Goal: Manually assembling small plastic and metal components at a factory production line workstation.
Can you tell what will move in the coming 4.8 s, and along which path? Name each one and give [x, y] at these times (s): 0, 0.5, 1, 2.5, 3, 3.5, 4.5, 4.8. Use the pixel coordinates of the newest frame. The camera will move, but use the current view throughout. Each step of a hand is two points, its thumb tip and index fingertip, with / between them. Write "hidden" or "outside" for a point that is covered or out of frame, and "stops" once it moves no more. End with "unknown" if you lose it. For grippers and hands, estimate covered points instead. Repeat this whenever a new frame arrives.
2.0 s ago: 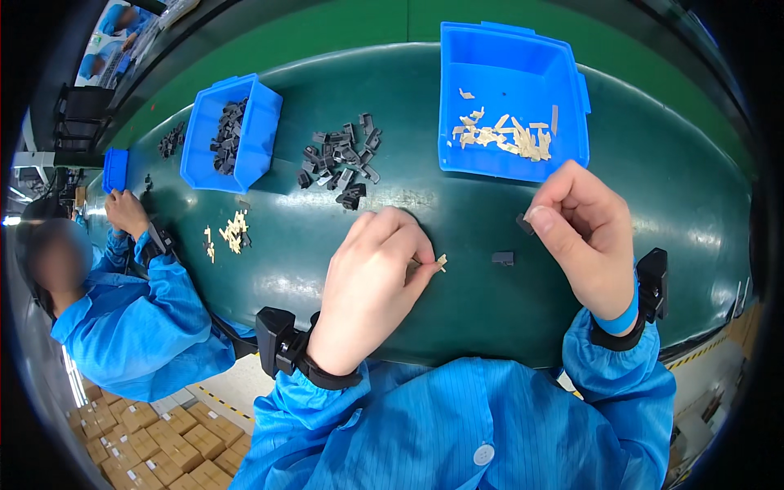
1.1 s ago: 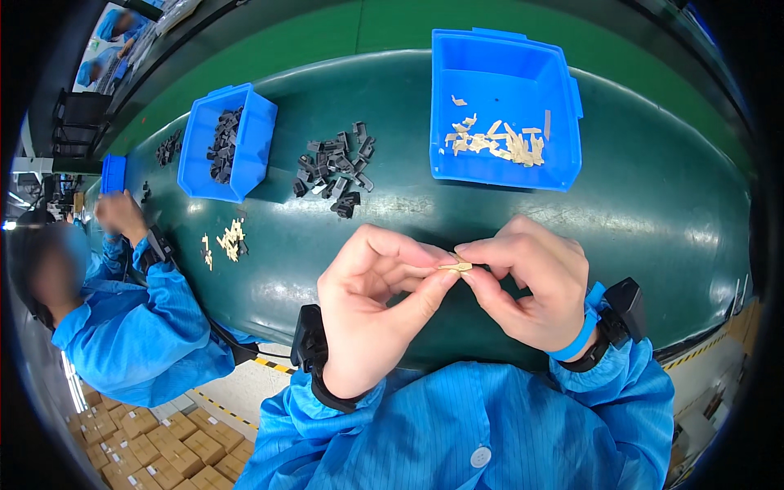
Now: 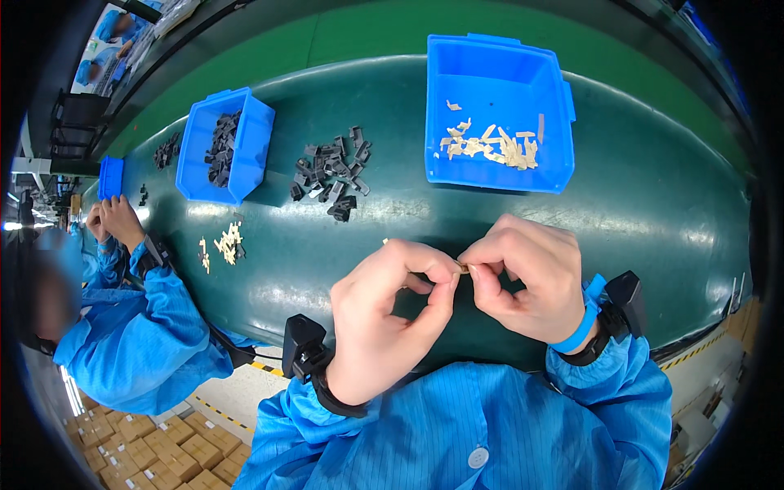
black plastic housing: [489, 268] [489, 268] [489, 268] hidden hidden [482, 264] [492, 289] [493, 289]
small flex strip with cream backing: [463, 268] [452, 263] [436, 251] [486, 218] [481, 220] [551, 227] [514, 277] [511, 278]
left hand: [446, 279]/[441, 274] [441, 271]/[423, 261] [424, 251]/[410, 247] [473, 277]/[460, 253] [451, 280]/[448, 263] [485, 276]/[481, 248] [482, 301]/[479, 278] [484, 303]/[480, 279]
right hand: [481, 262]/[482, 262] [534, 139]/[541, 134] [532, 183]/[535, 179] [494, 226]/[517, 221] [489, 229]/[511, 224] [547, 232]/[552, 228] [504, 290]/[526, 282] [502, 292]/[526, 283]

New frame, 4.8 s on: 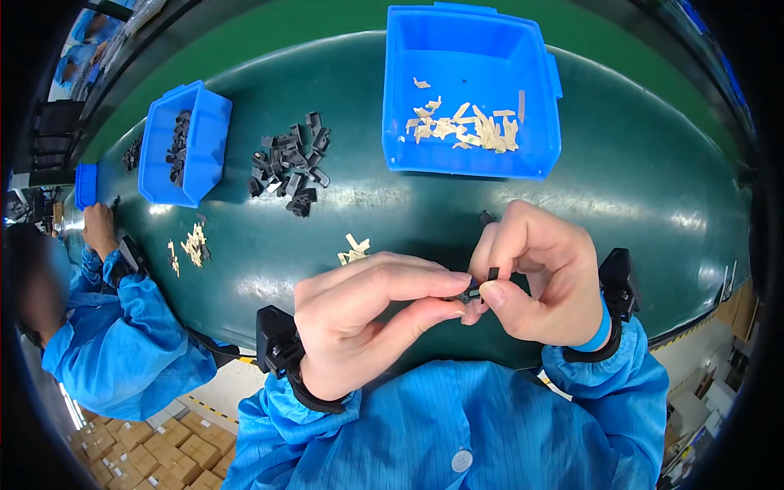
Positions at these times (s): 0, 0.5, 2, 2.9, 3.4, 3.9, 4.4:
black plastic housing: [468, 292] [468, 296] [453, 295] [456, 290] [419, 267] [438, 262] [458, 283]
small flex strip with cream backing: [489, 279] [488, 282] [464, 309] [463, 295] [430, 270] [448, 271] hidden
left hand: [457, 308]/[452, 282] [461, 313]/[456, 287] [443, 307]/[448, 298] [442, 305]/[447, 294] [429, 280]/[400, 256] [437, 275]/[420, 249] [450, 297]/[437, 262]
right hand: [478, 296]/[506, 285] [478, 298]/[504, 286] [467, 316]/[480, 287] [464, 303]/[476, 293] [540, 128]/[522, 116] [474, 269]/[485, 227] [464, 300]/[483, 270]

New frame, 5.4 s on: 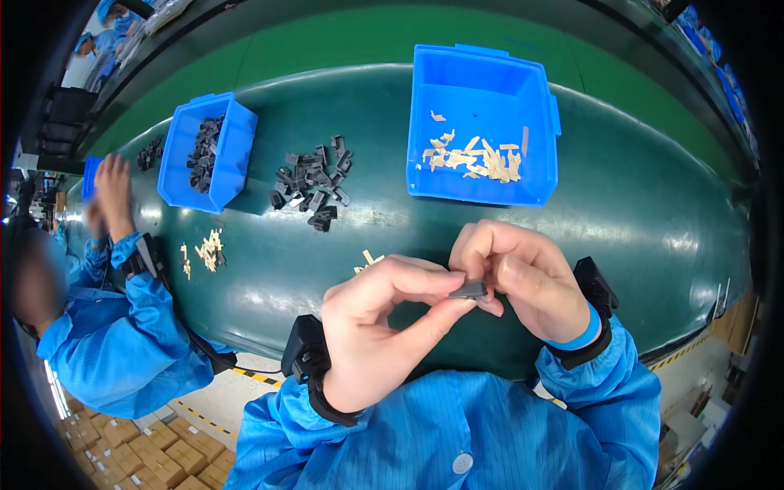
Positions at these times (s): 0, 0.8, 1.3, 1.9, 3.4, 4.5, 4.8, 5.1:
black plastic housing: [467, 290] [421, 259] hidden hidden hidden hidden hidden hidden
left hand: [462, 306]/[454, 279] [407, 271]/[393, 259] [341, 245]/[338, 223] [377, 281]/[371, 270] [422, 290]/[415, 278] [427, 293]/[431, 282] [431, 297]/[431, 285] [431, 300]/[428, 292]
right hand: [478, 282]/[478, 282] [477, 278]/[483, 272] [489, 255]/[497, 258] [481, 258]/[489, 261] [444, 296]/[451, 288] [458, 293]/[464, 287] [458, 297]/[465, 289] [457, 302]/[462, 296]

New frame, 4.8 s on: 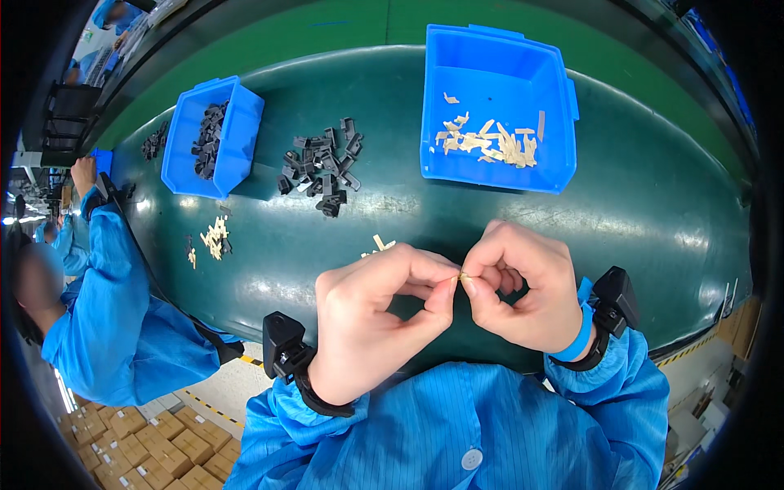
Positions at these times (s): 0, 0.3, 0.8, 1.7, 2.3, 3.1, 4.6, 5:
black plastic housing: [509, 230] [509, 230] [509, 230] [509, 230] [509, 230] [509, 230] [415, 245] [401, 248]
small flex strip with cream backing: [462, 276] [458, 284] [451, 284] [616, 164] [595, 154] [591, 154] hidden [472, 219]
left hand: [443, 285]/[444, 274] [444, 289]/[440, 281] [435, 277]/[430, 274] [461, 120]/[473, 110] [451, 100]/[446, 93] [454, 102]/[447, 105] [408, 245]/[419, 229] [392, 247]/[390, 235]
right hand: [471, 286]/[479, 278] [471, 292]/[476, 285] [480, 279]/[480, 266] [605, 170]/[617, 168] [596, 165]/[598, 161] [591, 167]/[594, 162] [512, 199]/[528, 205] [473, 232]/[496, 233]

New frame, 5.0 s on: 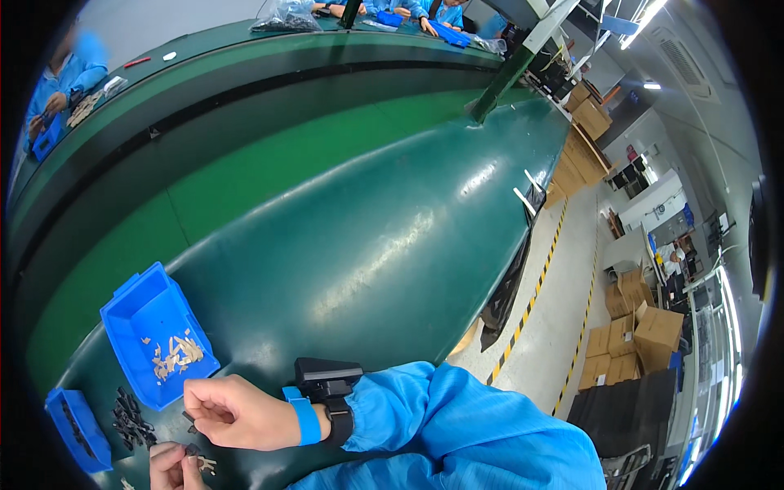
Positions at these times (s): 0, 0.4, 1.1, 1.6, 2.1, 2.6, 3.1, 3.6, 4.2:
black plastic housing: [192, 451] [191, 467] [207, 455] [204, 453] [204, 454] [204, 454] [211, 454] [210, 458] [209, 468]
small flex strip with cream backing: [190, 420] [203, 425] [230, 434] [233, 436] [236, 437] [232, 438] [231, 440] [230, 443] [233, 465]
left hand: [189, 453]/[180, 448] [191, 460]/[179, 461] [222, 459]/[211, 457] [222, 459]/[213, 464] [224, 461]/[214, 465] [225, 462]/[213, 467] [233, 464]/[217, 457] [246, 463]/[215, 444] [239, 469]/[218, 471]
right hand: [199, 425]/[208, 418] [206, 444]/[208, 437] [234, 445]/[238, 436] [238, 447]/[239, 438] [242, 450]/[238, 439] [239, 449]/[235, 439] [241, 451]/[241, 441] [240, 448]/[238, 442] [228, 463]/[222, 449]

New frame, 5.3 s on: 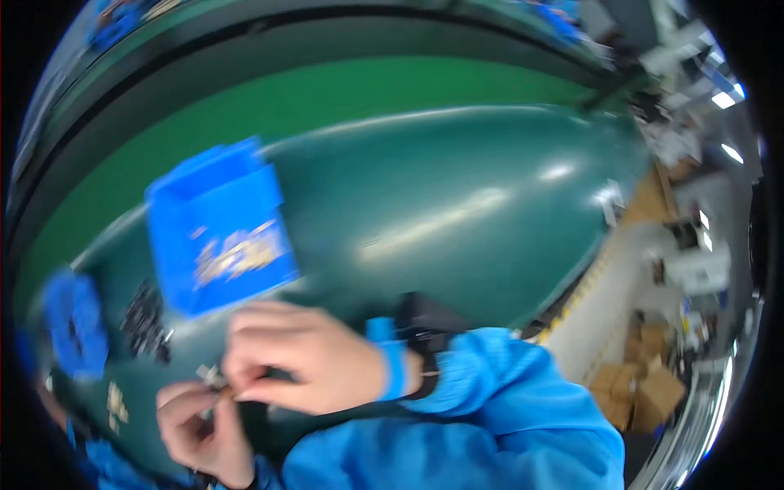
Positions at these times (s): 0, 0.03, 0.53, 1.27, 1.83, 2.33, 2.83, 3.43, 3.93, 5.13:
black plastic housing: hidden hidden hidden [252, 371] [268, 396] [270, 376] [267, 375] [255, 364] hidden hidden
left hand: [227, 390]/[207, 396] [213, 389]/[192, 395] [202, 373]/[191, 367] [260, 384]/[235, 365] [283, 405]/[258, 383] [278, 381]/[238, 368] [275, 393]/[256, 378] [252, 382]/[238, 374] [143, 348]/[136, 338] [81, 343]/[66, 337]
right hand: [254, 389]/[258, 380] [244, 384]/[249, 376] [238, 273]/[230, 251] [269, 392]/[258, 354] [275, 402]/[285, 383] [269, 377]/[276, 367] [259, 374]/[269, 371] [275, 376]/[282, 360] [269, 353]/[279, 347] [242, 390]/[209, 370]

